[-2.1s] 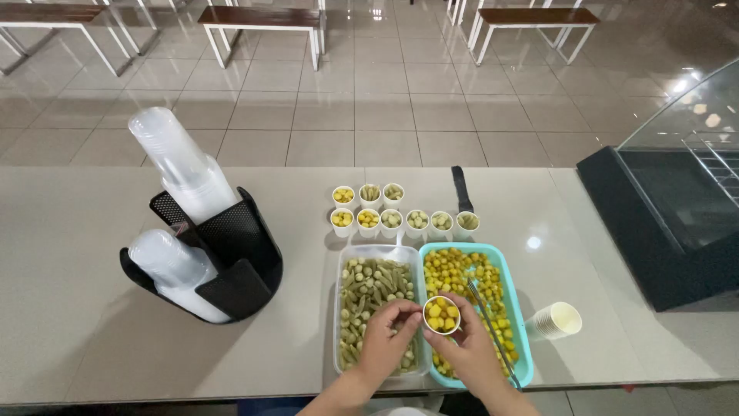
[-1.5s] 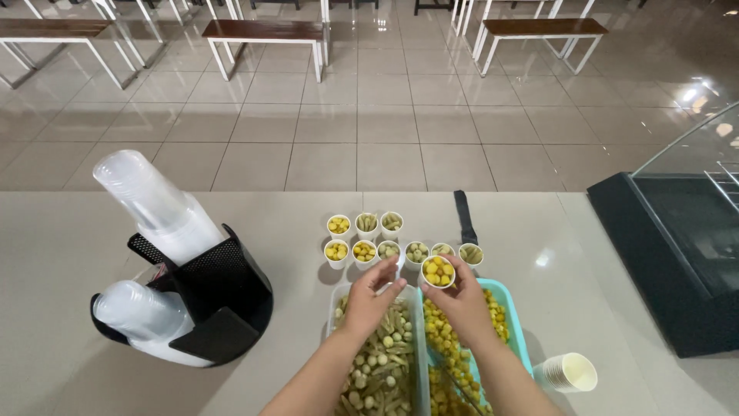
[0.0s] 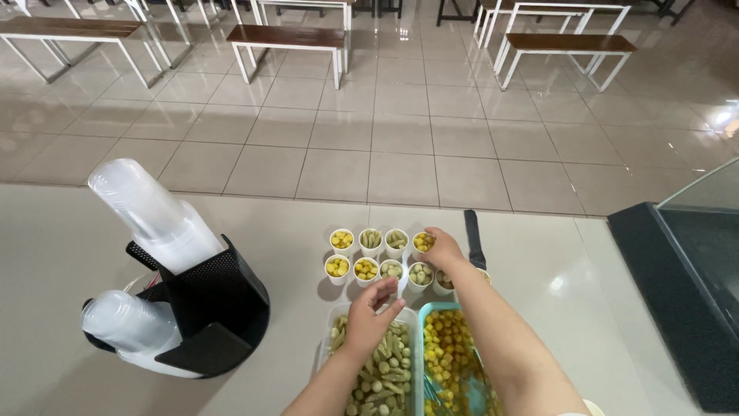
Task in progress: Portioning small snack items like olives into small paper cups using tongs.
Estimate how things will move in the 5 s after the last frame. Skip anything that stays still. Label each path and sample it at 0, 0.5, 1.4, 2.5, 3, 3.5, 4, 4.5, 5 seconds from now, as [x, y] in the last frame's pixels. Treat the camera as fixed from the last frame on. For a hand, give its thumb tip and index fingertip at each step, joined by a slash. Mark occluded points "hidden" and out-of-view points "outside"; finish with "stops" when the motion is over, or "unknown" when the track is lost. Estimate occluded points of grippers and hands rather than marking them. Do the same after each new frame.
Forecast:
stack of white paper cups: [591, 409] [591, 409] [591, 409] outside outside outside outside outside outside
left hand: [402, 302]/[395, 280] [413, 311]/[405, 289] outside outside outside outside outside outside outside/[540, 410]
right hand: [418, 258]/[427, 229] [435, 278]/[457, 255] outside outside outside outside outside outside outside

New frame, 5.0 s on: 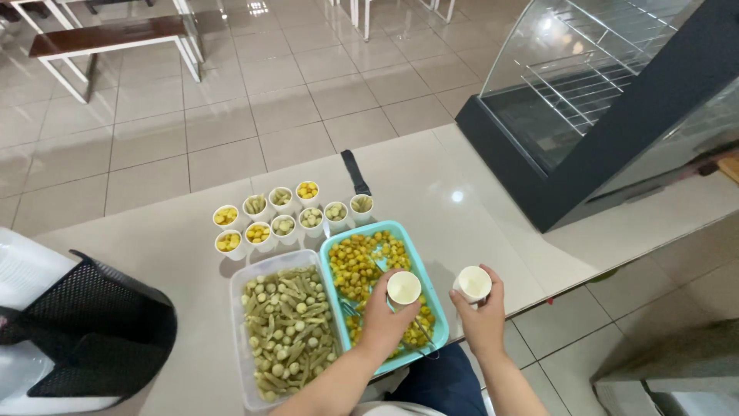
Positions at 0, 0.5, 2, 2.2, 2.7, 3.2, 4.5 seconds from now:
stack of white paper cups: [471, 285] [461, 270] [450, 272] stops
white paper cup: [403, 289] [401, 291] [299, 332] [304, 334] [299, 339] [298, 343] [325, 325]
metal tongs: [416, 324] [416, 324] [374, 300] [376, 300] [376, 299] [378, 305] [402, 302]
left hand: [418, 303]/[401, 273] [416, 306]/[401, 277] [318, 343]/[300, 313] [321, 345]/[303, 315] [320, 345]/[293, 324] [320, 348]/[293, 325] [346, 333]/[328, 309]
right hand: [452, 293]/[480, 267] [444, 279]/[482, 252] [390, 332]/[402, 287] [392, 335]/[407, 289] [392, 331]/[407, 295] [395, 337]/[411, 299] [427, 331]/[424, 297]

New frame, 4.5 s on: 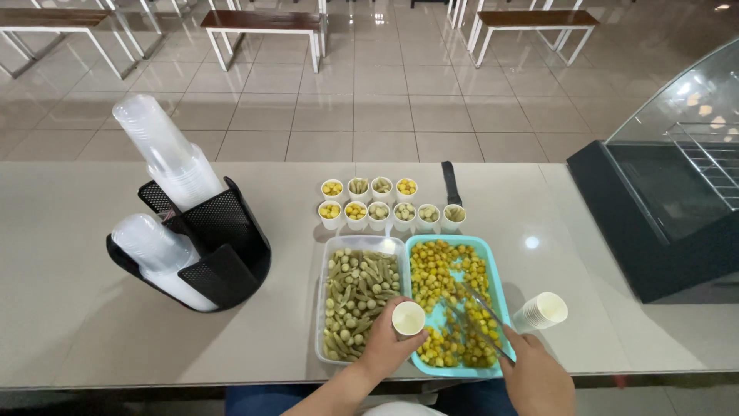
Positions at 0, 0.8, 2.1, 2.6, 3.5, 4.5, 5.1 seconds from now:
metal tongs: [485, 324] [464, 309] [460, 263] [459, 274] [445, 304] [489, 325] [477, 332]
right hand: [502, 360]/[507, 327] [467, 331]/[478, 306] [475, 289]/[474, 271] [477, 295]/[471, 282] [475, 332]/[461, 316] [507, 350]/[517, 350] [495, 354]/[505, 356]

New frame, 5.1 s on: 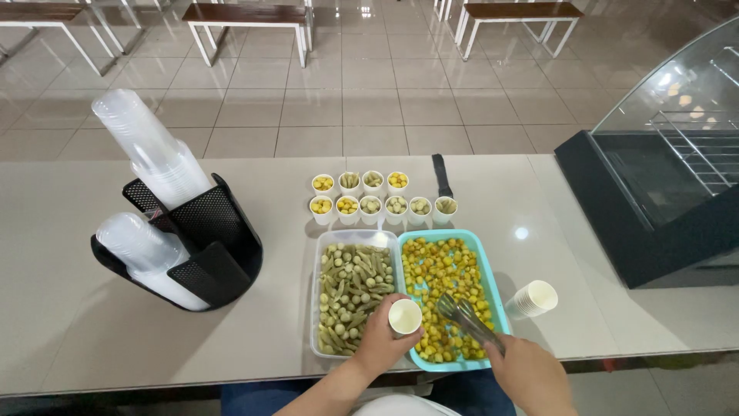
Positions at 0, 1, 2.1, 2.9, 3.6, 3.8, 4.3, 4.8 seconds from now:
white paper cup: [404, 318] [405, 318] [405, 317] [418, 295] [426, 288] [415, 299] [407, 309] [409, 311]
metal tongs: [470, 322] [460, 313] [455, 310] [476, 293] [480, 295] [482, 311] [460, 312] [467, 316]
left hand: [422, 330]/[409, 303] [423, 331]/[410, 303] [422, 330]/[408, 301] [435, 310]/[420, 281] [442, 302]/[425, 272] [433, 312]/[417, 283] [424, 322]/[414, 295] [424, 326]/[412, 298]
right hand: [488, 344]/[498, 345] [474, 339]/[486, 322] [481, 330]/[479, 332] [511, 331]/[508, 318] [519, 334]/[517, 323] [515, 338]/[516, 345] [487, 336]/[488, 347] [493, 340]/[497, 339]

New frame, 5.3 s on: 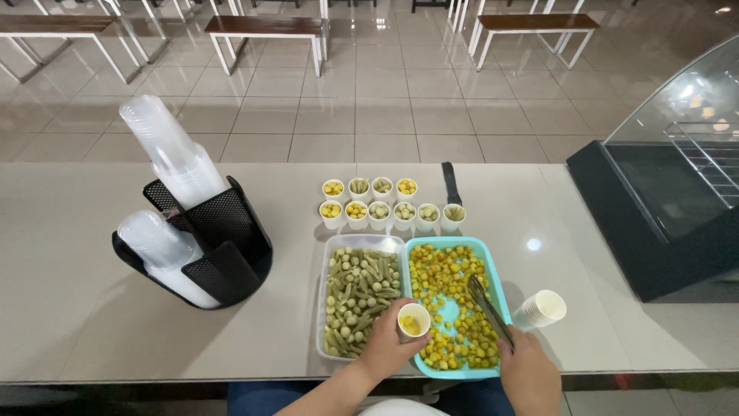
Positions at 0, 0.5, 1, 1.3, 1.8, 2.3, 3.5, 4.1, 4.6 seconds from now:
white paper cup: [413, 321] [412, 320] [412, 319] [414, 319] [416, 300] [423, 302] [413, 315] stops
metal tongs: [490, 311] [471, 316] [476, 316] [485, 310] [483, 308] [486, 318] [455, 286] [484, 305] [486, 336]
left hand: [429, 336]/[416, 306] [429, 334]/[415, 305] [430, 333]/[418, 304] [431, 334]/[418, 304] [433, 313]/[416, 285] [441, 315]/[425, 286] [431, 329]/[417, 302] stops
right hand: [499, 340]/[511, 327] [485, 347]/[494, 333] [489, 345]/[499, 333] [500, 342]/[509, 327] [507, 347]/[514, 327] [514, 356]/[521, 340] [471, 318]/[475, 321] [502, 339]/[515, 332] [505, 355]/[522, 380]

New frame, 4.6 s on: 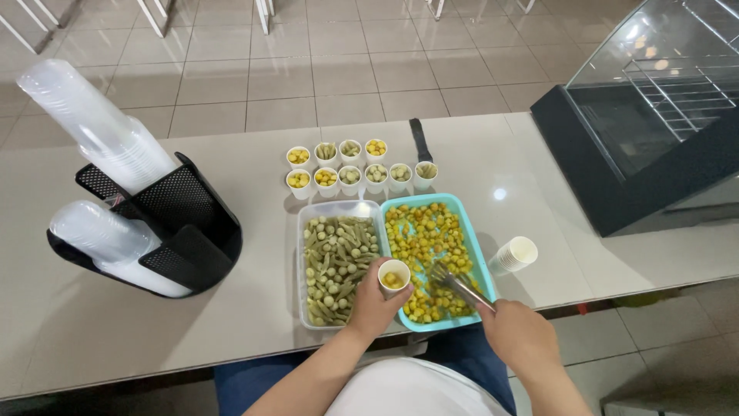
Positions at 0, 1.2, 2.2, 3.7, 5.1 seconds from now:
metal tongs: [462, 289] [469, 292] [456, 255] [447, 253] [452, 275]
right hand: [481, 304]/[498, 324] [500, 305]/[511, 325] [475, 285]/[486, 274] [465, 284]/[473, 274] [479, 293]/[484, 309]

